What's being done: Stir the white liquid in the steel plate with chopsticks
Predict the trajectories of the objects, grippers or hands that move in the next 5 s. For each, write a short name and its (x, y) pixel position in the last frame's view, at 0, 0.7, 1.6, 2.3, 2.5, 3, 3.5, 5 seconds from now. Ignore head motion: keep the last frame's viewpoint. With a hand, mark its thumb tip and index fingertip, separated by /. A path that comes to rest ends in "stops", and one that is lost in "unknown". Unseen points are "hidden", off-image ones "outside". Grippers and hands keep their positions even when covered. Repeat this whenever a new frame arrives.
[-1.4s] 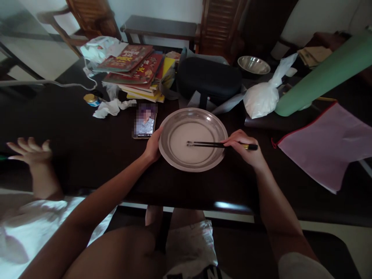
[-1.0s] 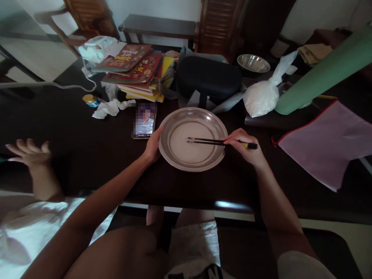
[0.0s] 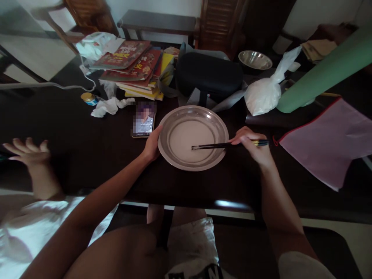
pair of black chopsticks: (230, 145) (236, 145) (224, 142) (224, 145) (238, 142) (228, 147) (230, 141) (236, 143)

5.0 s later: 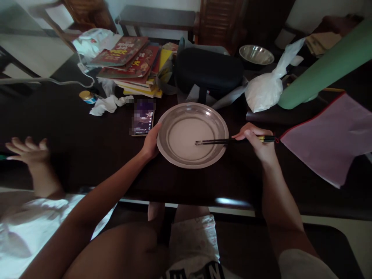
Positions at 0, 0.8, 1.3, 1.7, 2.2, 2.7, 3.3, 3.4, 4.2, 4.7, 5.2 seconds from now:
pair of black chopsticks: (235, 140) (233, 143) (223, 140) (226, 138) (237, 142) (221, 144) (238, 140) (225, 143) (222, 141) (237, 140) (229, 145)
right hand: (238, 132)/(231, 139) (239, 134)/(232, 142) (231, 138)/(227, 143) (233, 136)/(228, 140) (240, 131)/(233, 140) (230, 141)/(225, 145) (240, 132)/(233, 140) (233, 138)/(227, 144) (231, 139)/(226, 143) (241, 131)/(234, 140) (235, 136)/(230, 144)

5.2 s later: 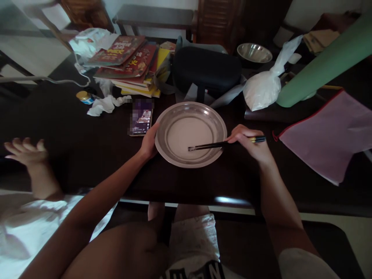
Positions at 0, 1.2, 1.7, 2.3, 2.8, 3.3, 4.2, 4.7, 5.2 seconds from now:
pair of black chopsticks: (227, 143) (224, 137) (233, 140) (229, 136) (230, 142) (222, 139) (233, 140) (221, 140) (234, 138)

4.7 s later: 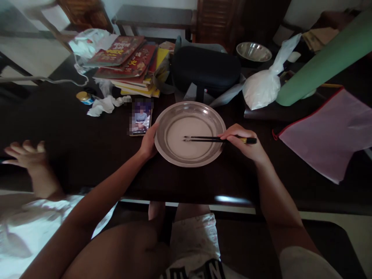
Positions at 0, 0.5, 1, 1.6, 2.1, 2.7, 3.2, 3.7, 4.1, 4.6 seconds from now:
pair of black chopsticks: (220, 139) (234, 137) (222, 142) (233, 140) (220, 140) (232, 141) (220, 138) (232, 138) (232, 140) (220, 140)
right hand: (228, 137)/(224, 139) (237, 129)/(229, 135) (230, 136)/(224, 141) (236, 129)/(228, 136) (230, 137)/(224, 140) (236, 130)/(229, 137) (229, 136)/(224, 139) (235, 129)/(229, 135) (235, 129)/(228, 136) (229, 137)/(224, 140)

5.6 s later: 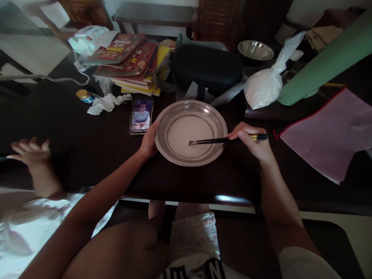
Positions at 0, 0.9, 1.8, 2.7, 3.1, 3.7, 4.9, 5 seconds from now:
pair of black chopsticks: (228, 139) (226, 135) (230, 141) (230, 134) (233, 137) (221, 137) (234, 136) (228, 141)

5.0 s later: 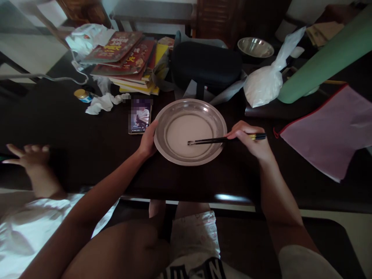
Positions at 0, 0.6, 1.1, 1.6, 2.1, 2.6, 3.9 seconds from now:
pair of black chopsticks: (227, 139) (234, 134) (221, 138) (230, 132) (228, 139) (222, 134) (226, 140)

